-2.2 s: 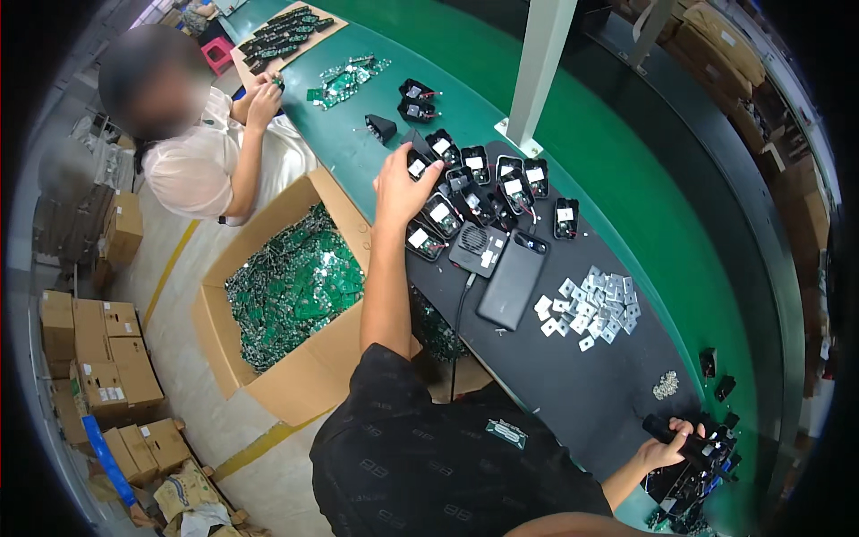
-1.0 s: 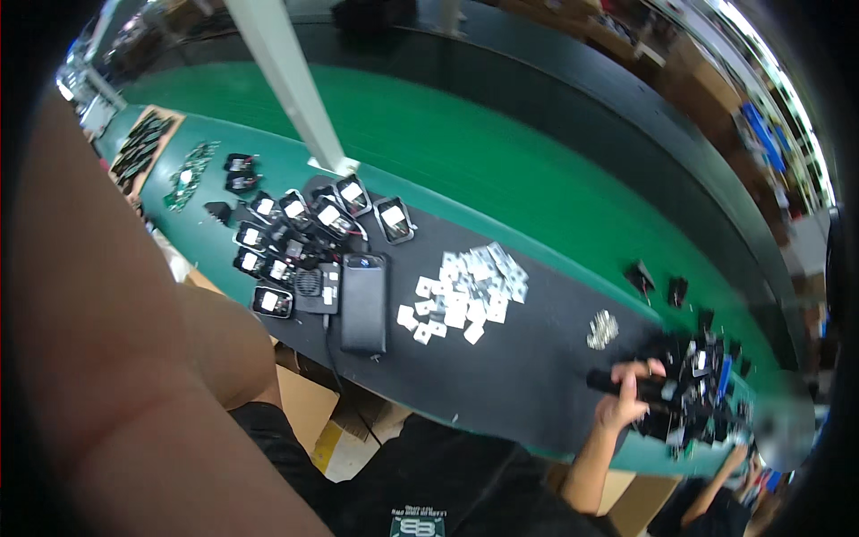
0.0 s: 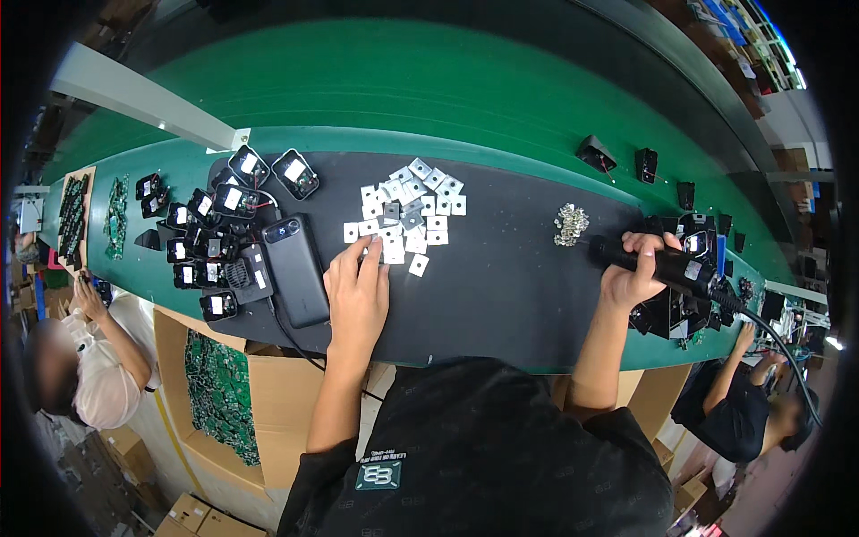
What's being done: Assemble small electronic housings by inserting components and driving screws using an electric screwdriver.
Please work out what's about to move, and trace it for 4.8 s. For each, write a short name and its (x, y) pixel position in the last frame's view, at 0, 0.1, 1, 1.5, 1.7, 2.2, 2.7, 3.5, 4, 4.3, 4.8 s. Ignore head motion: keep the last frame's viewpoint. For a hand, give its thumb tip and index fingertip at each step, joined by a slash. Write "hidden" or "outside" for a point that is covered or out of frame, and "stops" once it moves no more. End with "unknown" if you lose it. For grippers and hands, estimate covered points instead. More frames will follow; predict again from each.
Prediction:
black electric screwdriver: (660, 266) (661, 261) (659, 335) (663, 342) (664, 345) (655, 335) (654, 336) (651, 339) (651, 337) (653, 337) (651, 327)
black housing with circuit board: (596, 153) (596, 153) (596, 153) (586, 160) (571, 202) (536, 256) (530, 257) (521, 264) (519, 263) (515, 266) (514, 271)
small square metal plate: hidden (376, 254) (514, 230) hidden hidden hidden (510, 255) (499, 271) (519, 264) stops
left hand: (381, 269)/(377, 243) (379, 268)/(377, 246) (522, 240)/(515, 232) (573, 155)/(561, 141) (554, 193)/(551, 179) (502, 256)/(518, 233) (507, 263)/(509, 242) (493, 281)/(488, 267) (515, 272)/(515, 260) (516, 270)/(518, 259) (517, 268)/(522, 247)
right hand: (647, 244)/(669, 234) (647, 243)/(669, 232) (664, 335)/(678, 312) unknown

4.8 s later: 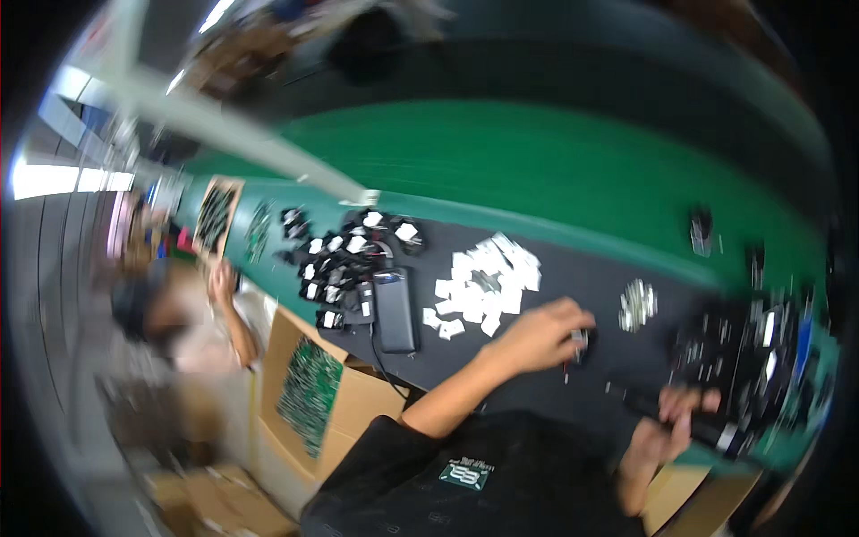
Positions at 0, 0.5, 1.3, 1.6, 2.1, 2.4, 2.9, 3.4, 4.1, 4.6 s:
black electric screwdriver: (687, 420) (672, 389) (678, 406) (686, 397) (685, 402) (672, 413) (686, 445) (678, 427) (655, 370) (648, 371)
black housing with circuit board: (578, 345) (588, 330) (580, 336) (580, 336) (580, 336) (580, 336) (580, 336) (580, 336) (577, 349) (578, 349)
left hand: (580, 342)/(588, 324) (588, 328)/(594, 308) (629, 409)/(647, 391) (630, 403)/(636, 405) (629, 402)/(628, 404) (620, 409)/(619, 414) (600, 432)/(608, 426) (581, 401)/(603, 335) (575, 373)/(589, 325) (575, 372)/(590, 325)
right hand: (685, 414)/(703, 393) (714, 381)/(725, 365) (727, 412)/(734, 402) (738, 393)/(747, 373) (736, 404)/(748, 386) (722, 421)/(742, 393) (693, 462)/(720, 422) (685, 444)/(714, 401) (652, 367)/(682, 337) (642, 364)/(670, 343)

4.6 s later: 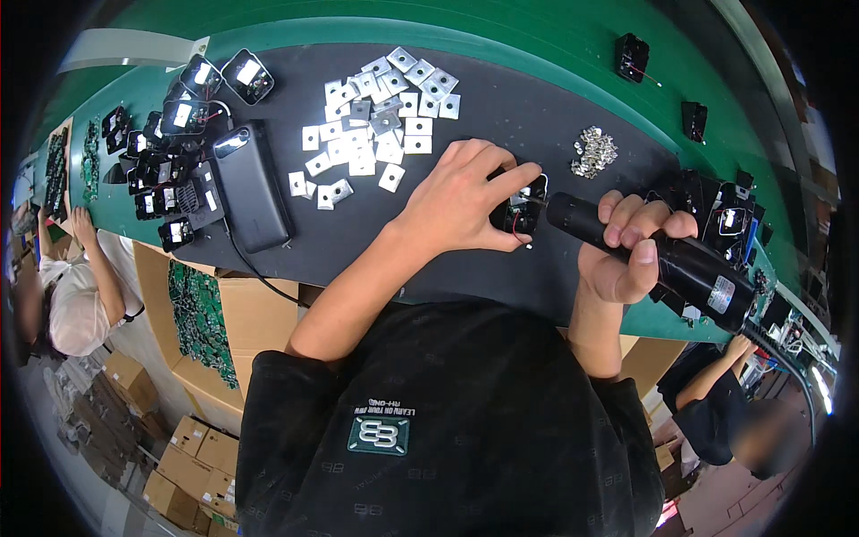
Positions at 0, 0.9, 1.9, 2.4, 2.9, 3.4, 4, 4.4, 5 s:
black electric screwdriver: (654, 255) (670, 251) (675, 250) (695, 234) (698, 233) (705, 248) (679, 286) (683, 291) (700, 287)
black housing with circuit board: (519, 204) (297, 135) (116, 147) hidden hidden hidden hidden hidden hidden
black housing with circuit board: (631, 58) (631, 58) (631, 58) (631, 58) (631, 58) (631, 58) (631, 58) (569, 35) (505, 159)
small square metal plate: (521, 196) (288, 126) hidden hidden hidden hidden hidden hidden hidden
small square metal plate: hidden hidden hidden hidden hidden (420, 189) (585, 44) (582, 30) (512, 152)
left hand: (517, 234)/(535, 171) (333, 171)/(268, 102) (131, 142)/(114, 137) (379, 201)/(359, 188) (394, 207)/(386, 180) (412, 201)/(410, 185) (578, 46)/(573, 34) (583, 29)/(576, 19) (508, 147)/(511, 123)
right hand: (649, 245)/(678, 221) (676, 242)/(705, 207) (676, 238)/(702, 215) (701, 217)/(722, 206) (701, 219)/(725, 204) (717, 245)/(739, 221) (678, 287)/(700, 259) (675, 288)/(698, 262) (706, 290)/(728, 262)

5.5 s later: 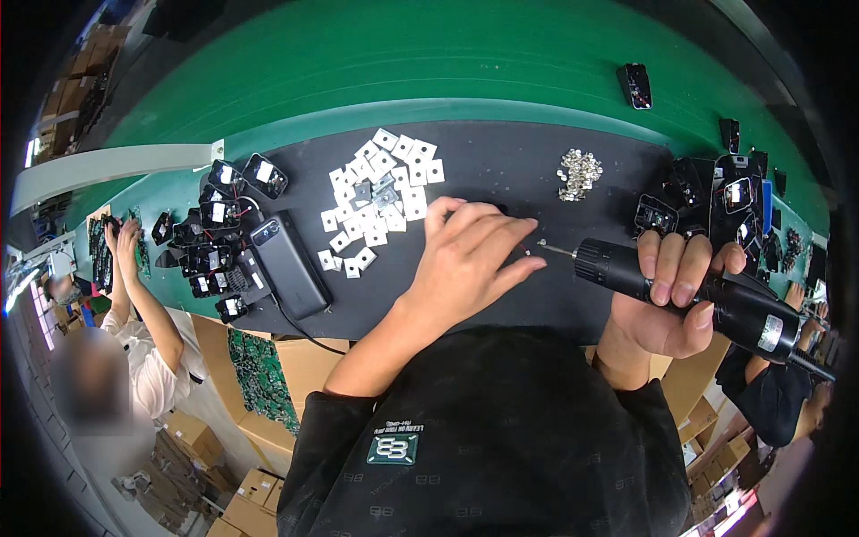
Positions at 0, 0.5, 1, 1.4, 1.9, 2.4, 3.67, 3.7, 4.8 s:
black electric screwdriver: (687, 294) (681, 302) (666, 298) (639, 271) (631, 249) (635, 250) (637, 269) (646, 273) (686, 236)
black housing with circuit board: (494, 215) (494, 215) (494, 215) (500, 239) (506, 233) (505, 231) (505, 228) (502, 232) (190, 236)
small square metal plate: hidden hidden hidden hidden hidden hidden (508, 221) (505, 221) (197, 237)
left hand: (531, 261)/(527, 228) (526, 263)/(528, 249) (513, 274)/(510, 227) (508, 261)/(504, 199) (512, 261)/(512, 199) (513, 260)/(513, 200) (515, 260)/(509, 196) (512, 260)/(502, 195) (210, 234)/(170, 226)
right hand: (706, 320)/(738, 254) (701, 333)/(735, 261) (680, 316)/(709, 247) (616, 265)/(656, 219) (602, 243)/(637, 198) (605, 246)/(640, 199) (620, 288)/(664, 237) (635, 289)/(676, 236) (673, 213)/(708, 194)

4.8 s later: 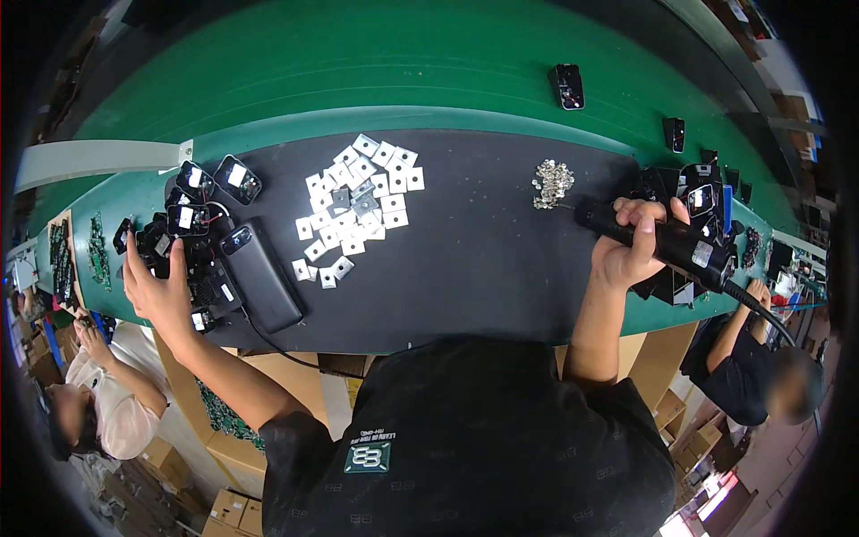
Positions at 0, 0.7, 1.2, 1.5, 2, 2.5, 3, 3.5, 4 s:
black electric screwdriver: (658, 239) (670, 268) (671, 265) (662, 265) (616, 303) (626, 297) (634, 281) (653, 286) (649, 294)
black housing with circuit board: (568, 86) (568, 86) (568, 86) (568, 86) (568, 86) (549, 79) (482, 224) stops
small square metal plate: hidden hidden (383, 218) (496, 184) (554, 74) (533, 74) (478, 218) stops
left hand: (177, 241)/(135, 232) (370, 222)/(361, 201) (392, 214)/(390, 208) (486, 194)/(484, 186) (548, 77)/(543, 70) (530, 73)/(527, 60) (476, 221)/(482, 186) (511, 280)/(523, 254) (512, 282)/(507, 269)
right hand: (647, 219)/(678, 201) (680, 262)/(706, 231) (673, 256)/(699, 225) (659, 259)/(683, 227) (578, 309)/(604, 270) (591, 302)/(613, 264) (627, 285)/(642, 242) (664, 289)/(682, 240) (662, 302)/(682, 250)

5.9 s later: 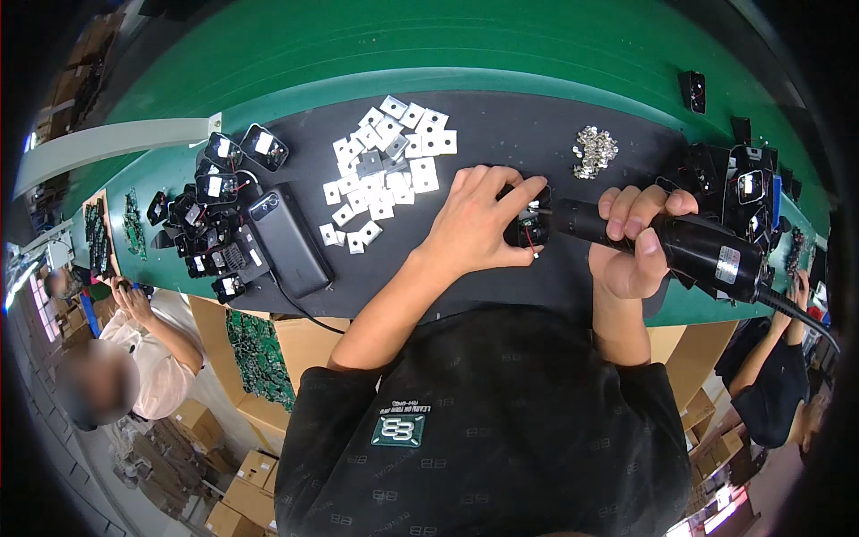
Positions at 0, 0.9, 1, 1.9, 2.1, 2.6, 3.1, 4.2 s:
black electric screwdriver: (664, 243) (662, 263) (688, 278) (684, 210) (689, 208) (694, 223) (691, 235) (708, 208)
black housing with circuit board: hidden (532, 218) (531, 219) (537, 189) (513, 200) (176, 169) (196, 157) (188, 164)
small square metal plate: hidden (532, 211) (532, 212) (544, 184) (517, 192) (169, 174) hidden (190, 164)
right hand: (643, 240)/(675, 199) (645, 281)/(685, 227) (675, 295)/(714, 239) (669, 196)/(698, 158) (676, 188)/(701, 157) (697, 203)/(714, 180) (690, 214)/(709, 190) (690, 182)/(710, 159)

